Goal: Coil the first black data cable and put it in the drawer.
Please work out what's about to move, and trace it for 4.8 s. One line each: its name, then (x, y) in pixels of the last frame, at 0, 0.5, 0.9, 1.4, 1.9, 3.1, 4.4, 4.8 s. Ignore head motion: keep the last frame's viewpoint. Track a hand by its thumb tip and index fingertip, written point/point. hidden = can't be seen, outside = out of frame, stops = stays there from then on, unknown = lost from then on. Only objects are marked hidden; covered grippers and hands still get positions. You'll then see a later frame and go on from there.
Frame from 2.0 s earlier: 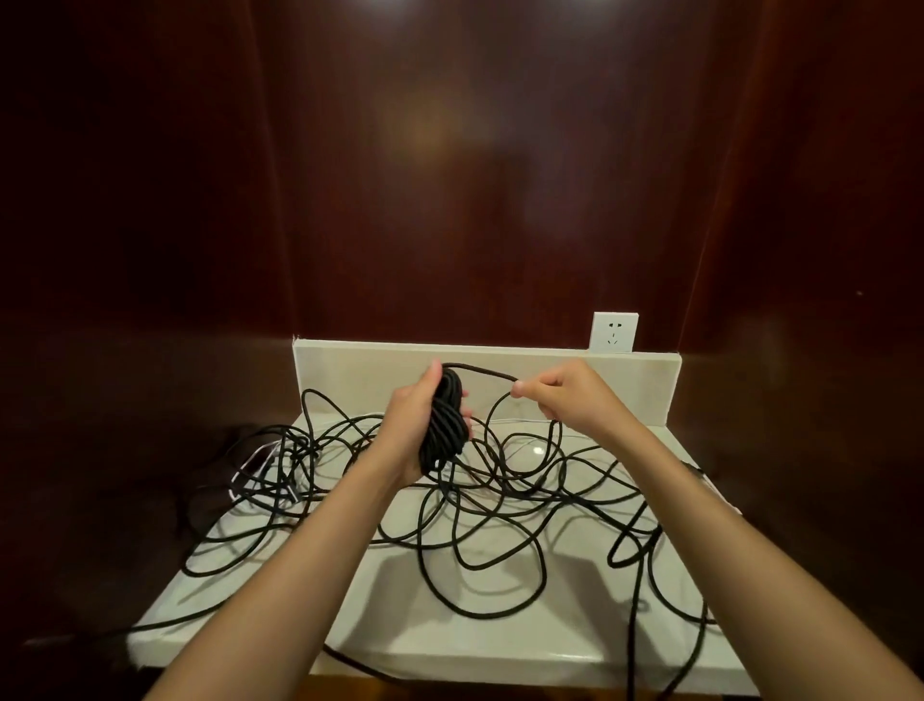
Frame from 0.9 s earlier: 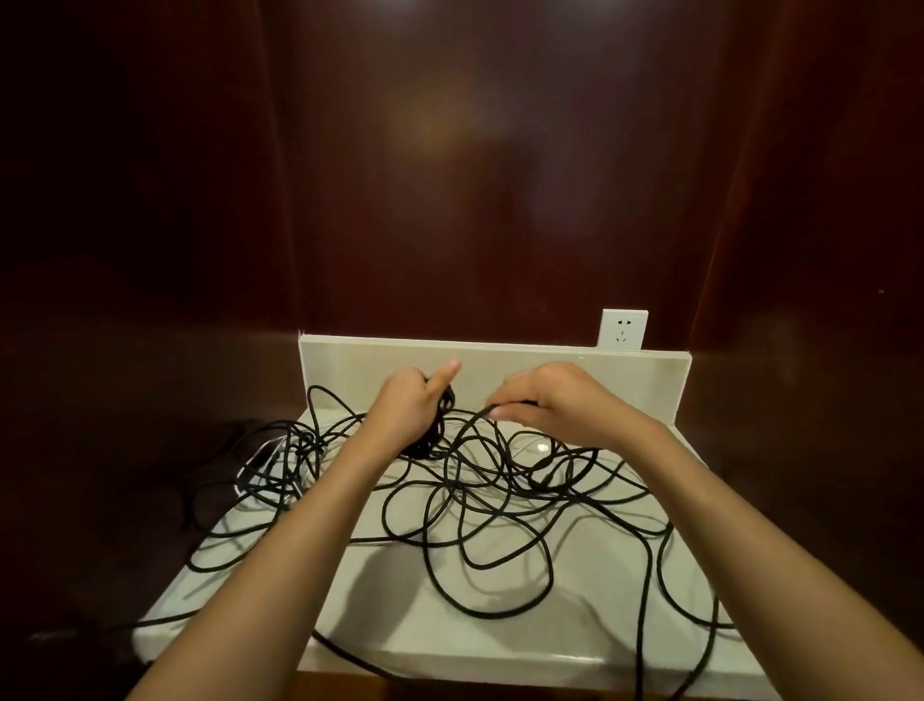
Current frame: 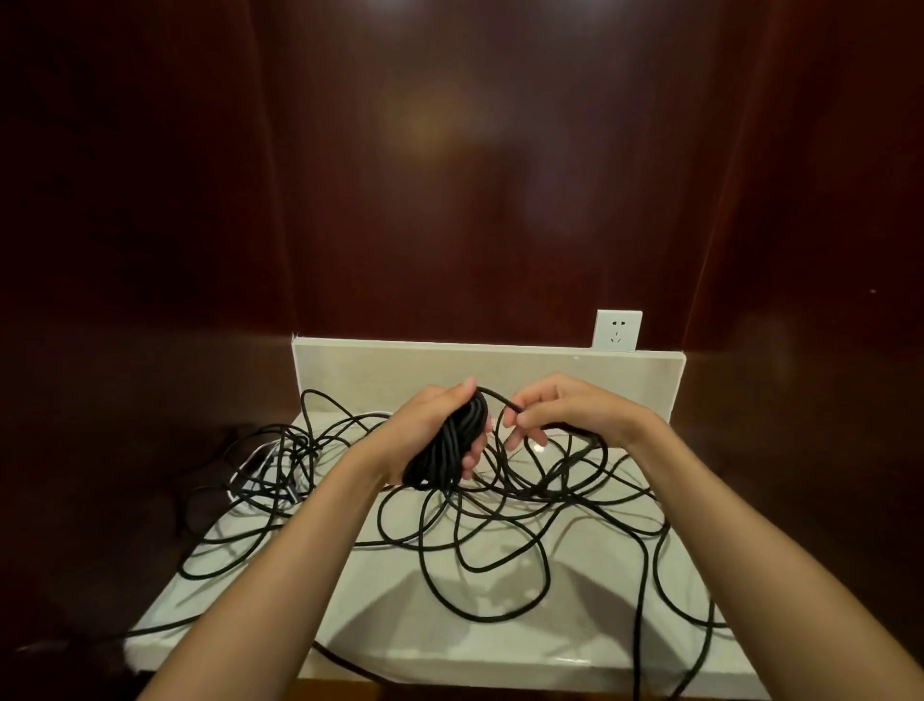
black data cable: (448, 445) (412, 406) (385, 386) (430, 396) (443, 414) (436, 487) (413, 420) (423, 475)
left hand: (483, 380)/(490, 427) (384, 349)/(422, 369) (339, 347)/(387, 354) (408, 333)/(449, 364) (447, 334)/(436, 387) (508, 443)/(481, 488) (424, 346)/(434, 397) (470, 416)/(463, 472)
right hand: (514, 419)/(502, 428) (537, 348)/(513, 410) (526, 354)/(507, 425) (515, 350)/(496, 358) (482, 386)/(466, 424) (500, 373)/(530, 396) (508, 421)/(533, 451) (555, 346)/(542, 359)

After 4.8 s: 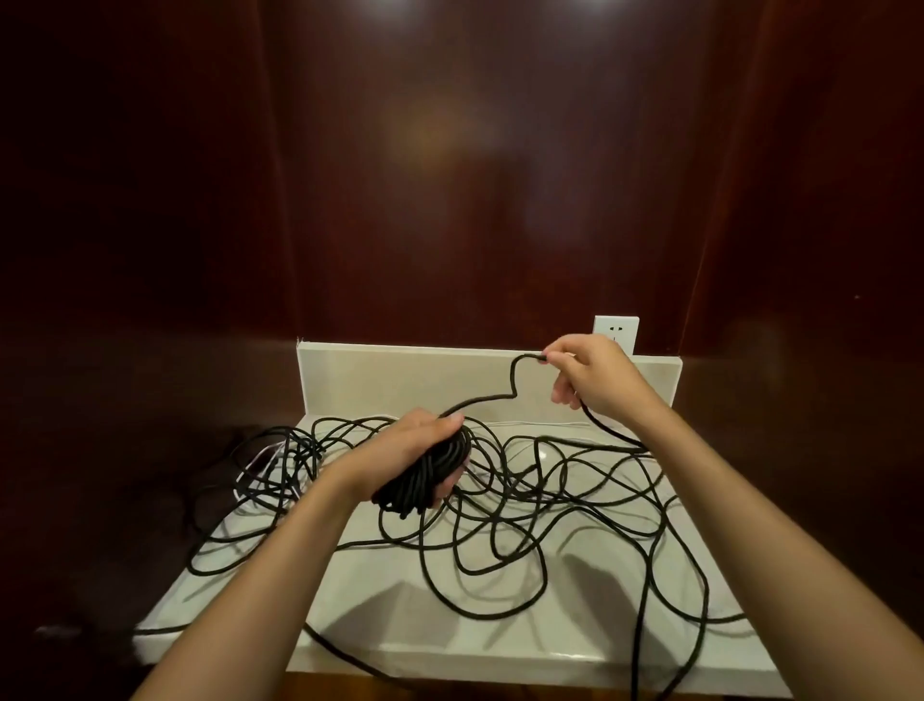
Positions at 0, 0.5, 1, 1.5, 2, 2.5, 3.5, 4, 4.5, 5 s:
black data cable: (424, 473) (414, 428) (402, 406) (391, 399) (386, 391) (416, 393) (436, 484) (408, 448) (366, 396) (402, 416)
left hand: (470, 416)/(463, 469) (419, 360)/(444, 396) (389, 341)/(424, 373) (351, 353)/(412, 361) (365, 329)/(398, 351) (405, 329)/(424, 349) (499, 458)/(478, 484) (452, 396)/(453, 440) (370, 331)/(388, 366) (430, 353)/(430, 392)
right hand: (552, 349)/(539, 361) (531, 397)/(517, 377) (531, 410)/(502, 406) (488, 421)/(472, 439) (507, 478)/(491, 458) (498, 442)/(510, 451) (488, 414)/(500, 405) (513, 412)/(495, 382) (575, 370)/(562, 384) (594, 354)/(575, 369)

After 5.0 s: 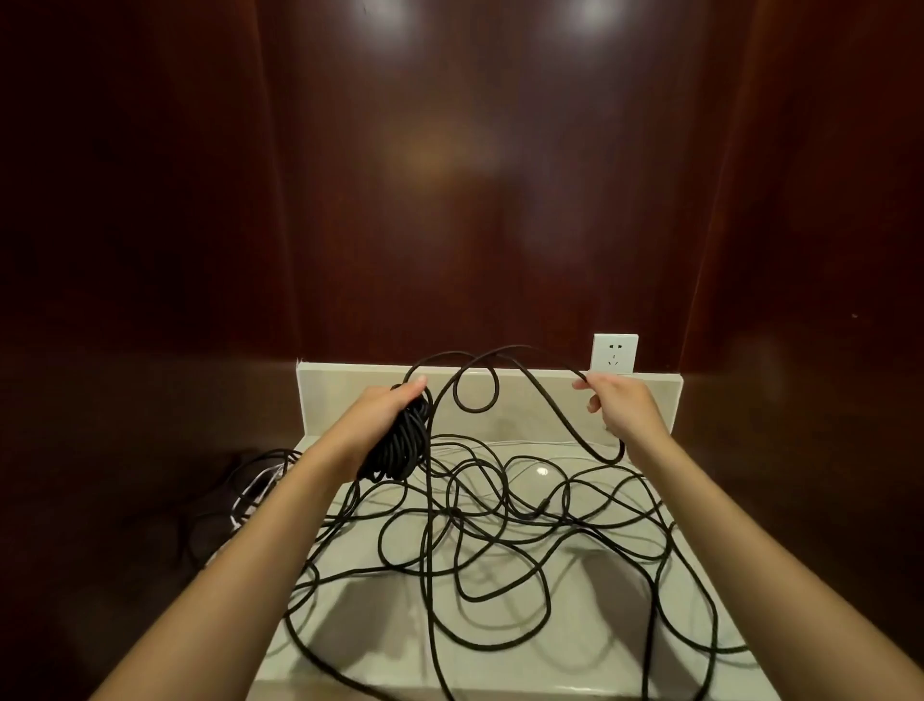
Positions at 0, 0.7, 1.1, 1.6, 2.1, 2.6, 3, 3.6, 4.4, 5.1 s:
black data cable: (400, 439) (422, 456) (398, 441) (405, 407) (407, 411) (432, 437) (444, 416) (388, 388) (458, 493) (410, 420)
left hand: (428, 376)/(429, 414) (455, 394)/(452, 424) (434, 373)/(438, 409) (426, 333)/(444, 374) (406, 342)/(413, 370) (462, 372)/(473, 404) (449, 367)/(456, 381) (357, 342)/(366, 351) (511, 408)/(510, 483) (388, 363)/(408, 387)
right hand: (593, 374)/(574, 389) (533, 406)/(532, 389) (588, 400)/(580, 392) (525, 374)/(489, 410) (525, 426)/(506, 434) (533, 380)/(533, 383) (501, 412)/(493, 440) (499, 464)/(510, 485) (503, 373)/(497, 390) (499, 418)/(489, 430)

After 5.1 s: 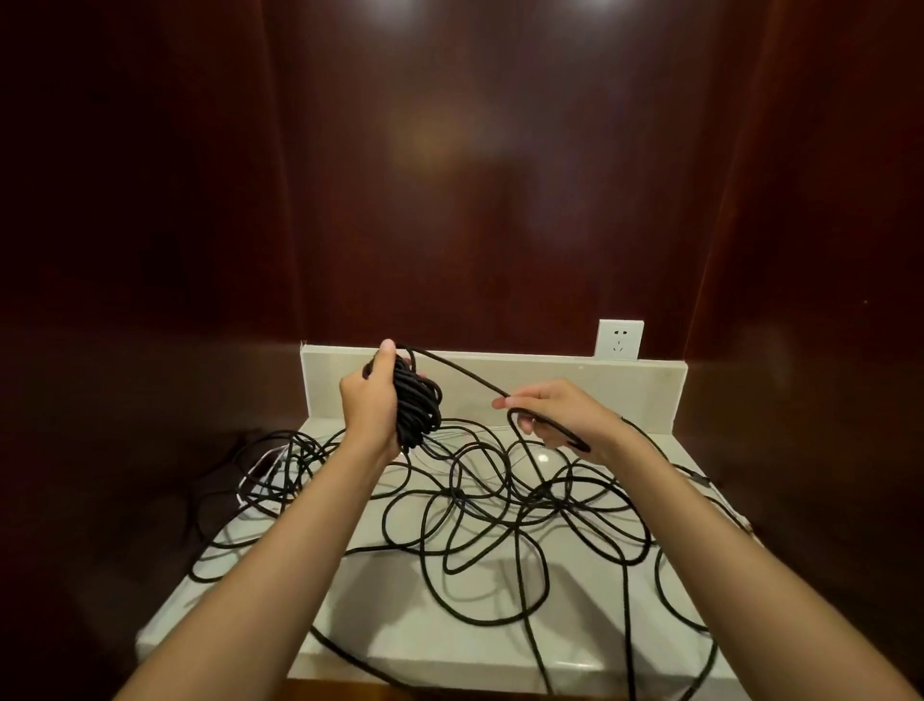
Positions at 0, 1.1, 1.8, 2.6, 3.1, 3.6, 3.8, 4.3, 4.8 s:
black data cable: (414, 402) (429, 451) (434, 462) (390, 371) (411, 399) (447, 474) (449, 478) (430, 469) (449, 457)
left hand: (393, 345)/(413, 369) (478, 381)/(438, 413) (489, 427)/(485, 451) (360, 339)/(397, 328) (404, 333)/(402, 366) (495, 390)/(497, 452) (507, 416)/(496, 485) (491, 443)/(491, 457) (488, 376)/(499, 447)
right hand: (504, 402)/(494, 413) (511, 418)/(487, 418) (502, 417)/(501, 416) (519, 393)/(515, 413) (502, 436)/(527, 459) (491, 407)/(492, 420) (490, 414)/(496, 421) (505, 415)/(491, 422) (476, 390)/(460, 409)

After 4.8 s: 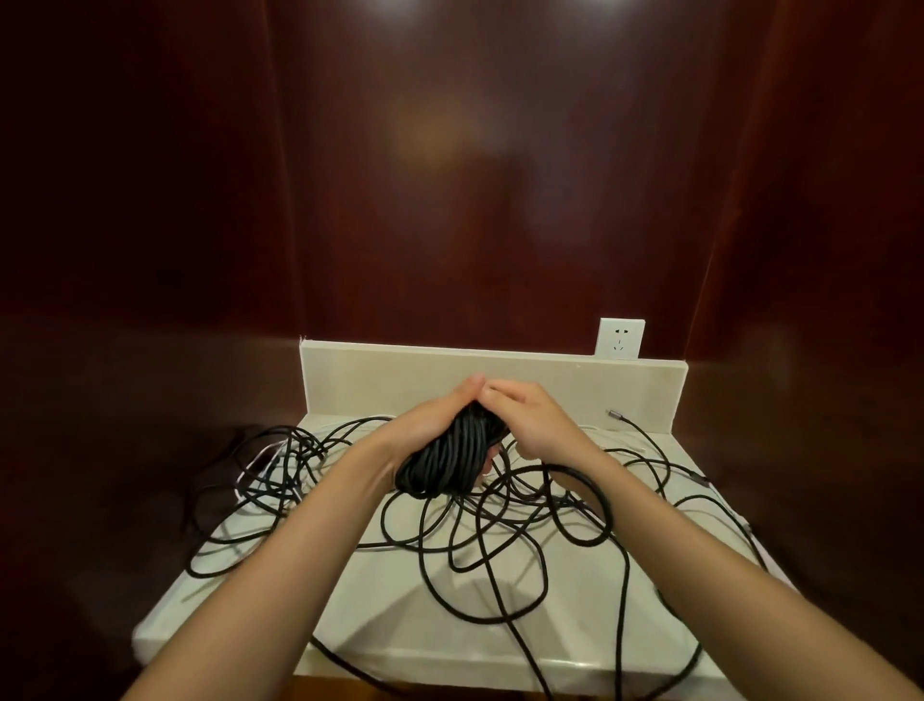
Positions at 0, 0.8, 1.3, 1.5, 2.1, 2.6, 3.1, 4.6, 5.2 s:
black data cable: (450, 454) (467, 457) (468, 461) (478, 448) (502, 415) (504, 418) (485, 420) (425, 337) (467, 368)
left hand: (490, 372)/(501, 444) (466, 368)/(505, 437) (461, 376)/(492, 432) (458, 370)/(488, 415) (507, 403)/(499, 402) (492, 383)/(502, 395) (476, 398)/(481, 393) (394, 311)/(412, 336) (457, 341)/(450, 344)
right hand: (478, 386)/(462, 406) (474, 396)/(468, 411) (478, 404)/(475, 406) (497, 395)/(492, 396) (531, 389)/(525, 393) (514, 381)/(505, 390) (506, 377)/(487, 396) (465, 459)/(481, 450) (487, 446)/(457, 445)

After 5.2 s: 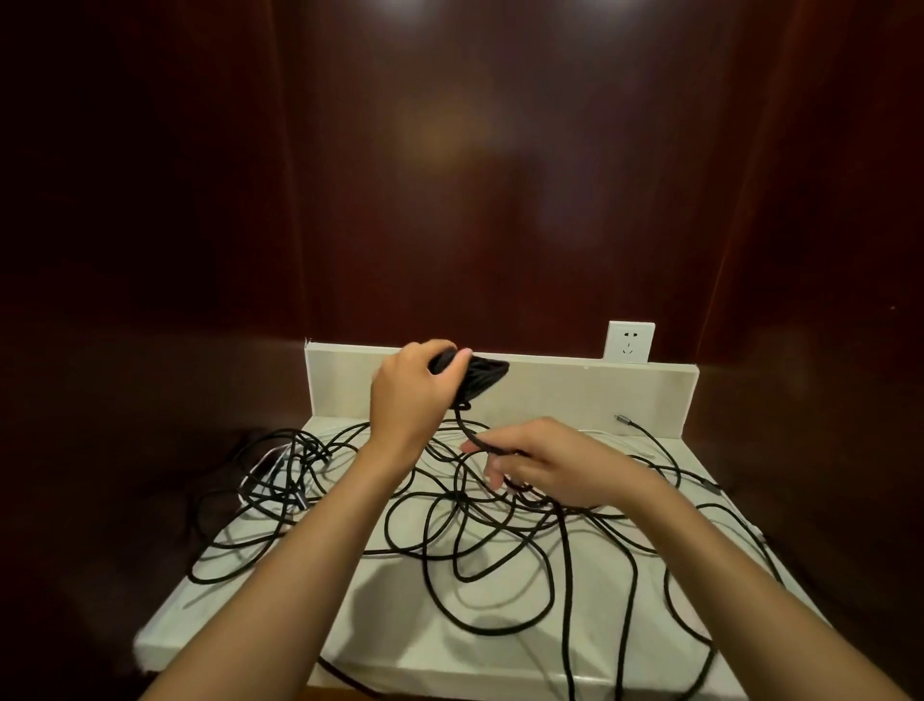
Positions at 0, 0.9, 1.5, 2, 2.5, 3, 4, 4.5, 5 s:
black data cable: (474, 374) (456, 389) (490, 423) (518, 445) (471, 445) (450, 378) (433, 350) (503, 441) (502, 411)
left hand: (464, 346)/(457, 349) (430, 367)/(443, 392) (482, 387)/(485, 413) (515, 413)/(513, 430) (464, 415)/(475, 427) (427, 360)/(450, 359) (409, 337)/(419, 358) (487, 400)/(502, 418) (486, 378)/(510, 383)
right hand: (494, 455)/(463, 453) (533, 388)/(523, 380) (493, 394)/(480, 385) (509, 390)/(513, 385) (544, 391)/(544, 412) (519, 405)/(516, 434) (456, 468)/(461, 489) (512, 380)/(518, 386) (525, 384)/(549, 419)

